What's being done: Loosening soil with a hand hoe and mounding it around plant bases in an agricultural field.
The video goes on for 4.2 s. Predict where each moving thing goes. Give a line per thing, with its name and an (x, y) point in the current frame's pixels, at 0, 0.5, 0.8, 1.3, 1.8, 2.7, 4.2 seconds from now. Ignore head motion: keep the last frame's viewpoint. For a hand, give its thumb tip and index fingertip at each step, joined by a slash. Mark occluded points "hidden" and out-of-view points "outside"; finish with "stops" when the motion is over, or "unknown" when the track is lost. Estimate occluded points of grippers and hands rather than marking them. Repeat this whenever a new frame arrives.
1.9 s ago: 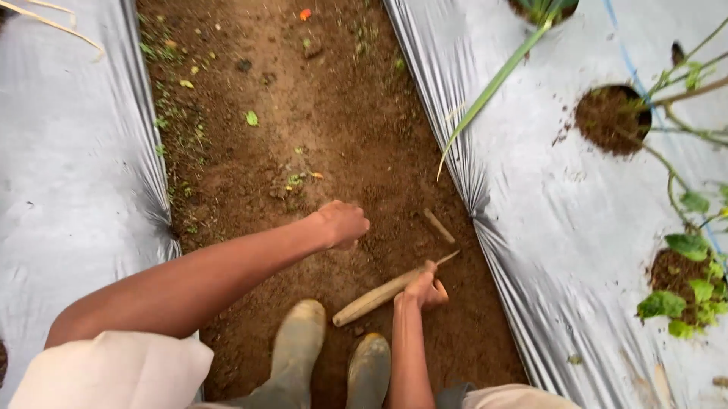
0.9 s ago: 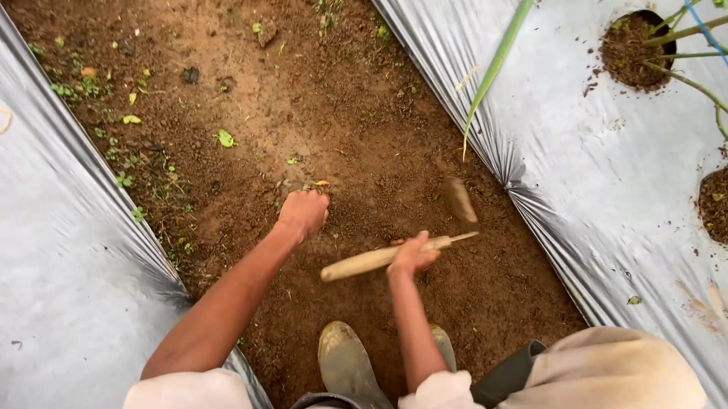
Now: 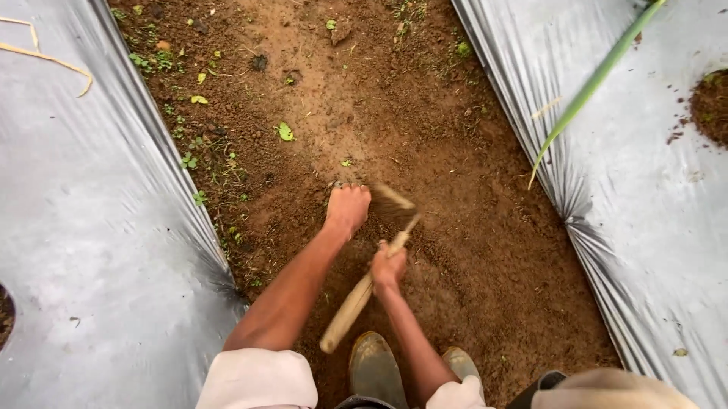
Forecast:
hand hoe with wooden handle: (384, 259) (407, 244) (413, 253) (437, 231) (437, 232) (375, 217) (373, 264)
left hand: (359, 205)/(356, 197) (351, 250)/(351, 240) (341, 277)/(335, 274) (365, 216)/(367, 192) (345, 188)/(338, 170) (383, 253)/(371, 231) (345, 357)/(334, 344)
right hand: (379, 243)/(385, 250) (409, 220)/(410, 223) (409, 232)/(410, 239) (425, 207)/(429, 213) (425, 211)/(427, 218) (351, 218)/(356, 206) (358, 279)/(362, 268)

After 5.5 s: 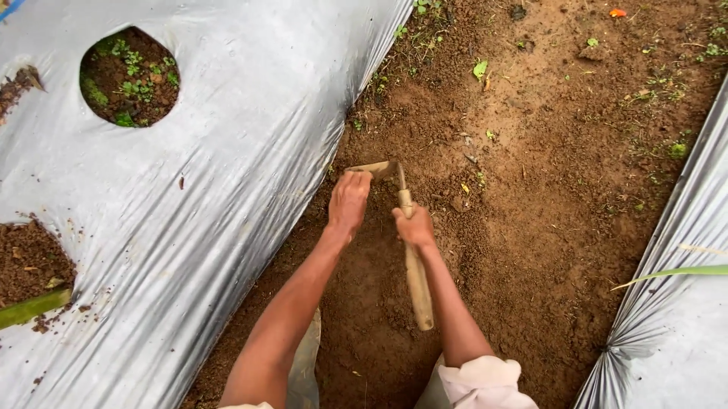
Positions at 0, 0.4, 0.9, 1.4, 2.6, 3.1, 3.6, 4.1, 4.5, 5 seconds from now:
hand hoe with wooden handle: (412, 231) (396, 221) (399, 217) (478, 217) (424, 202) (446, 222) (479, 251) (478, 229) (394, 241) (408, 223)
left hand: (363, 185)/(367, 181) (347, 207)/(352, 194) (338, 224)/(343, 212) (380, 224)/(363, 197) (357, 250)/(364, 234) (368, 243)/(374, 227) (399, 232)/(387, 207) (411, 222)/(412, 198) (337, 235)/(332, 220) (331, 221)/(327, 212)
right hand: (395, 212)/(398, 216) (381, 205)/(382, 209) (383, 204)/(386, 205) (461, 219)/(466, 218) (402, 191)/(413, 193) (427, 194)/(434, 201) (457, 240)/(466, 241) (464, 198)/(464, 209) (379, 217)/(380, 230) (388, 209)/(397, 223)

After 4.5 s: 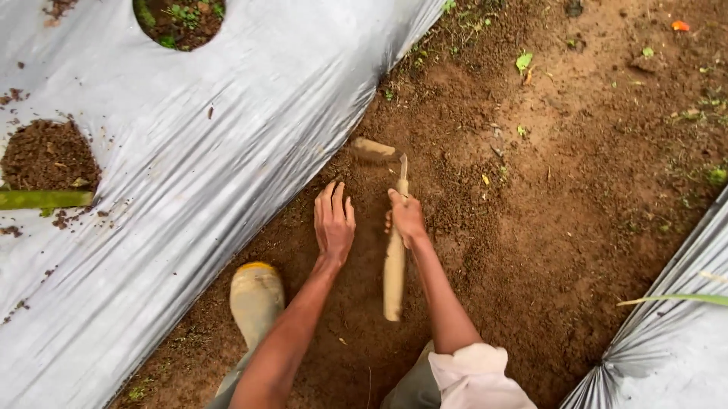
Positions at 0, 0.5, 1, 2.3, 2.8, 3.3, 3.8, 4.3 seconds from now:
hand hoe with wooden handle: (400, 218) (418, 202) (415, 176) (421, 179) (453, 203) (511, 209) (484, 228) (560, 234)
left hand: (345, 200)/(343, 184) (342, 188)/(340, 178) (319, 200)/(324, 197) (345, 210)/(345, 195) (354, 199)/(356, 181) (357, 197)/(363, 184) (373, 200)/(378, 188) (439, 326)/(462, 313)
right hand: (390, 192)/(388, 205) (400, 183)/(407, 200) (393, 173)/(412, 184) (398, 175)/(412, 191) (417, 188)/(430, 201) (482, 199)/(502, 214) (451, 217)/(469, 225) (557, 202)/(553, 216)

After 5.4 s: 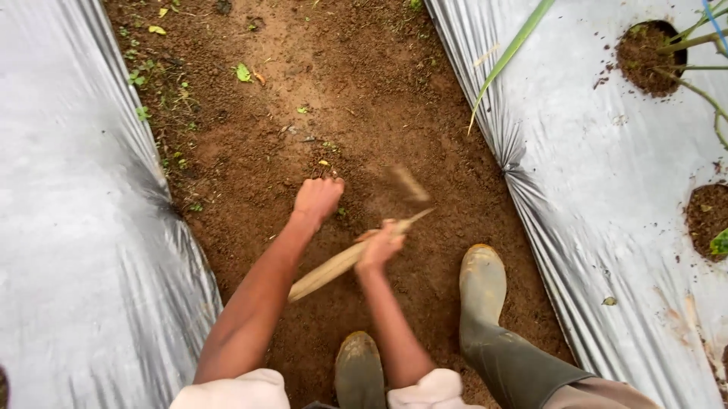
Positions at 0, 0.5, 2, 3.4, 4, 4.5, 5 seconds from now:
hand hoe with wooden handle: (369, 245) (363, 241) (374, 186) (434, 219) (395, 241) (296, 283) (316, 269)
left hand: (330, 194)/(334, 189) (359, 208)/(360, 203) (325, 169)/(309, 157) (378, 188)/(370, 167) (291, 199)/(285, 183) (215, 204)/(214, 192) (229, 220)/(230, 209)
right hand: (389, 219)/(390, 222) (372, 218)/(368, 224) (368, 156)/(366, 170) (445, 195)/(443, 200) (401, 215)/(399, 221) (283, 250)/(284, 265) (296, 246)/(302, 259)

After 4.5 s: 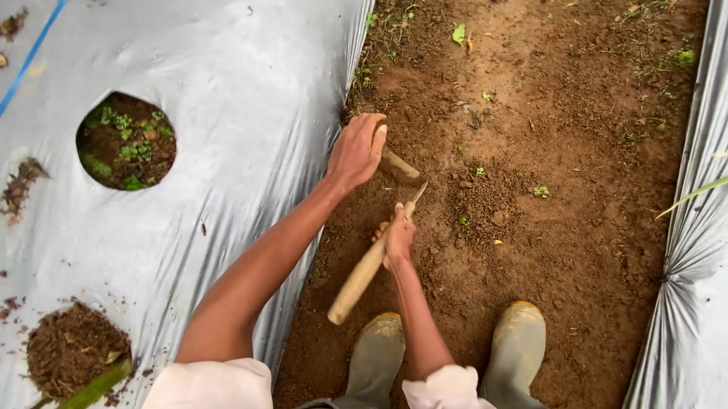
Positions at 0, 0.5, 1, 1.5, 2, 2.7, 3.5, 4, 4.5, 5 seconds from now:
hand hoe with wooden handle: (389, 239) (414, 240) (421, 226) (405, 245) (413, 253) (457, 218) (482, 237) (544, 259) (461, 255) (580, 299)
left hand: (383, 128)/(385, 118) (378, 150)/(382, 141) (383, 145)/(390, 134) (365, 165)/(367, 155) (377, 230)/(375, 216) (367, 182)/(375, 167) (393, 160)/(403, 143) (407, 173)/(410, 163) (393, 162)/(397, 155) (446, 182)/(452, 174)
right hand: (397, 204)/(388, 217) (411, 208)/(407, 223) (433, 194)/(421, 209) (409, 215)/(399, 231) (409, 214)/(405, 235) (449, 186)/(444, 207) (458, 226)/(452, 228) (520, 243)/(516, 246) (444, 248)/(440, 248) (554, 279)/(548, 280)

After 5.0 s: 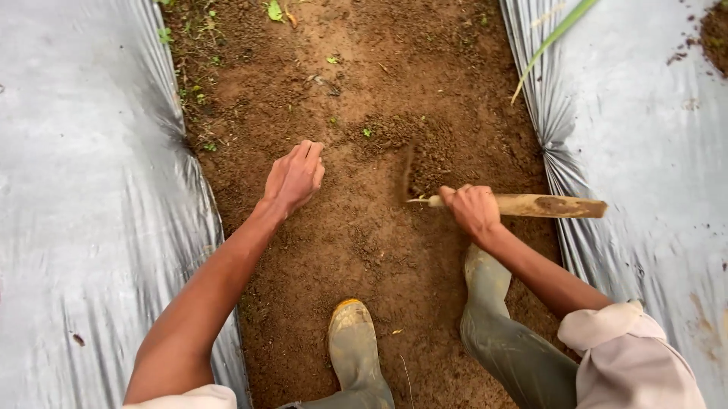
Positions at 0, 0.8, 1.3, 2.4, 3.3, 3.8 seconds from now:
hand hoe with wooden handle: (487, 204) (487, 214) (391, 180) (407, 134) (468, 155) (514, 185)
left hand: (317, 163)/(320, 152) (335, 159)/(339, 150) (330, 162)/(333, 149) (408, 112)/(408, 113) (470, 71)/(463, 63) (470, 147)/(468, 103)
right hand: (461, 198)/(457, 201) (461, 210)/(458, 214) (370, 171)/(366, 170) (394, 143)/(406, 132) (476, 119)/(468, 124) (513, 160)/(505, 170)

